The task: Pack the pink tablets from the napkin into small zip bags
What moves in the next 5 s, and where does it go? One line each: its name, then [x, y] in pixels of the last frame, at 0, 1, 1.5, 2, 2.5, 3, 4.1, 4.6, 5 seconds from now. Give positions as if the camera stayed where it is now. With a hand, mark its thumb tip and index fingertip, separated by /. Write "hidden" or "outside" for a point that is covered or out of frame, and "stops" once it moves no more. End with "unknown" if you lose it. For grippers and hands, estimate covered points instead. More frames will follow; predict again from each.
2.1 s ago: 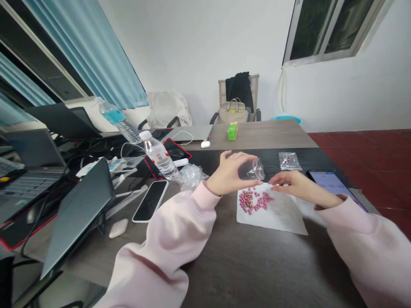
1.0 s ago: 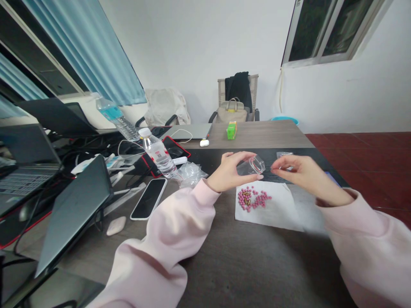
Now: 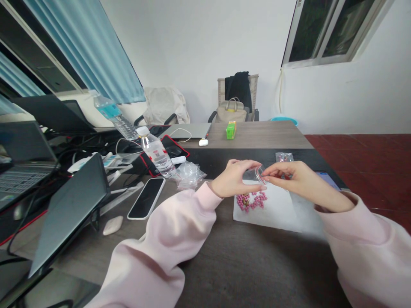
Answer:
small clear zip bag: [256, 175] [250, 166] [251, 171] [250, 168] [249, 164] [251, 168] [253, 178] [251, 175] [250, 175]
left hand: [267, 191]/[264, 169] [260, 177]/[255, 159] [257, 184]/[256, 165] [259, 178]/[255, 160] [257, 174]/[254, 157] [259, 179]/[255, 161] [259, 191]/[258, 173] [256, 186]/[255, 170] [257, 186]/[256, 170]
right hand: [263, 177]/[263, 179] [269, 198]/[263, 199] [270, 174]/[267, 173] [266, 171]/[265, 169] [268, 195]/[261, 195] [268, 193]/[263, 195] [260, 176]/[264, 174] [268, 193]/[264, 192] [270, 195]/[265, 197]

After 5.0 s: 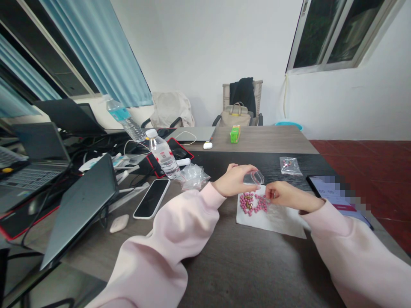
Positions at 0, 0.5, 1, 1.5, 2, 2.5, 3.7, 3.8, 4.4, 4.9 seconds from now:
left hand: [260, 189]/[259, 173] [260, 193]/[260, 177] [256, 183]/[255, 168] [258, 184]/[257, 169] [258, 185]/[257, 170] [256, 188]/[255, 173] [252, 191]/[254, 177] [253, 192]/[254, 177] [255, 192]/[258, 177] [245, 182]/[245, 163]
right hand: [274, 200]/[269, 201] [263, 180]/[263, 182] [259, 197]/[260, 197] [256, 202]/[258, 205] [251, 206]/[254, 208] [256, 206]/[256, 208] [256, 204]/[256, 202] [255, 204]/[256, 205] [260, 183]/[257, 178] [258, 178]/[260, 187]

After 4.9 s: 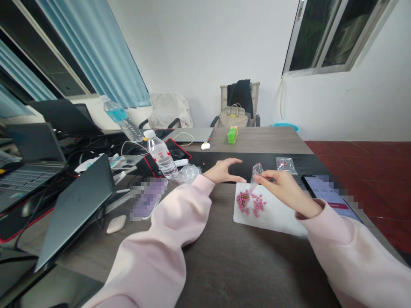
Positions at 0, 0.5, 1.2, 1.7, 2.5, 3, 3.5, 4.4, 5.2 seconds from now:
small clear zip bag: [256, 175] [261, 168] [262, 174] [259, 177] [260, 169] [258, 174] [258, 180] [259, 182] [255, 187]
left hand: [242, 182]/[243, 164] [207, 169]/[210, 167] [248, 198]/[251, 200] [254, 167]/[252, 168] [257, 161]/[252, 162] [261, 163]/[258, 166] [265, 170]/[263, 172] [261, 175]/[258, 176] [260, 176]/[256, 180]
right hand: [254, 178]/[256, 187] [262, 170]/[262, 174] [268, 170]/[264, 171] [265, 173]/[262, 163] [268, 162]/[269, 166] [265, 166]/[266, 170] [262, 171]/[265, 179] [263, 177]/[262, 178] [257, 180]/[258, 182]

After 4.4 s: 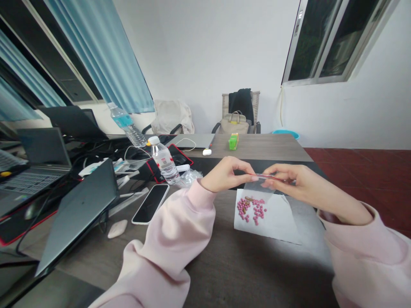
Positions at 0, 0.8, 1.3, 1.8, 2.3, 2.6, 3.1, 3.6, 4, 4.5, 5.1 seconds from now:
small clear zip bag: [259, 188] [255, 193] [270, 156] [272, 169] stops
small clear zip bag: hidden hidden hidden hidden hidden hidden hidden [200, 186] [229, 222] [243, 228] [247, 225]
left hand: [261, 182]/[258, 183] [260, 182]/[256, 186] [266, 158]/[273, 158] [248, 177]/[261, 169] [198, 180]/[189, 175] [199, 193]/[199, 181] [199, 187]/[200, 178] [208, 186]/[206, 185] [235, 213]/[240, 207] [250, 226]/[251, 214] [257, 245]/[257, 213]
right hand: [263, 183]/[262, 184] [257, 186]/[258, 189] [277, 158]/[272, 159] [282, 180]/[272, 178] [276, 204]/[267, 196] [271, 202]/[264, 193] [265, 208]/[257, 196] [247, 241]/[237, 231] [247, 228]/[241, 217] [247, 228]/[246, 225] [253, 225]/[256, 220]

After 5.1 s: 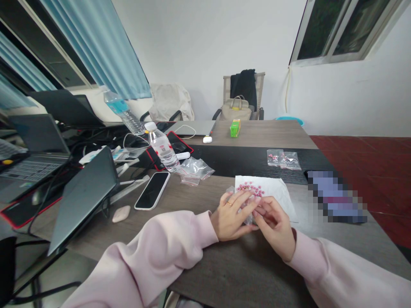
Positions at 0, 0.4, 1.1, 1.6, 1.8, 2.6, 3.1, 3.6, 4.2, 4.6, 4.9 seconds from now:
small clear zip bag: [247, 211] [244, 207] [239, 195] [239, 194] [240, 194] [241, 193] [244, 195] [243, 194] [242, 194] [244, 199] [232, 185]
left hand: [256, 230]/[258, 200] [254, 223]/[251, 197] [248, 204]/[239, 184] [248, 201]/[239, 182] [249, 202]/[239, 182] [249, 200]/[241, 180] [251, 202]/[246, 185] [252, 203]/[245, 185] [250, 203]/[244, 184] [254, 210]/[249, 189] [234, 187]/[234, 176]
right hand: [253, 212]/[256, 206] [250, 213]/[252, 216] [256, 200]/[259, 199] [257, 202]/[259, 207] [257, 203]/[259, 207] [257, 205]/[262, 211] [259, 201]/[259, 202] [260, 197]/[261, 198] [257, 200]/[258, 204] [256, 205]/[253, 199] [261, 196]/[265, 196]

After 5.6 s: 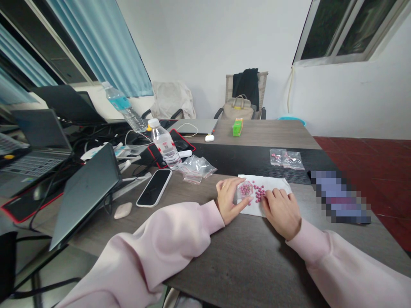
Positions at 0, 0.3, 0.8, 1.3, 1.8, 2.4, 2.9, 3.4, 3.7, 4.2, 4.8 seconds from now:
small clear zip bag: [245, 192] [245, 191] [248, 197] [239, 188] [243, 189] [247, 199] [242, 188] [247, 198] [239, 185] stops
left hand: [252, 199]/[247, 182] [253, 200]/[247, 182] [257, 208]/[253, 187] [245, 192]/[242, 178] [249, 196]/[244, 180] [258, 208]/[254, 188] [250, 195]/[243, 176] [258, 211]/[254, 189] [245, 190]/[240, 174] [246, 191]/[235, 172] [247, 192]/[236, 173]
right hand: [264, 196]/[267, 200] [265, 195]/[266, 200] [259, 202]/[253, 196] [258, 199]/[259, 199] [257, 200]/[258, 202] [259, 201]/[255, 197] [257, 200]/[261, 202] [258, 202]/[253, 198] [258, 194]/[256, 191] [248, 196]/[247, 194] [248, 197]/[247, 195]

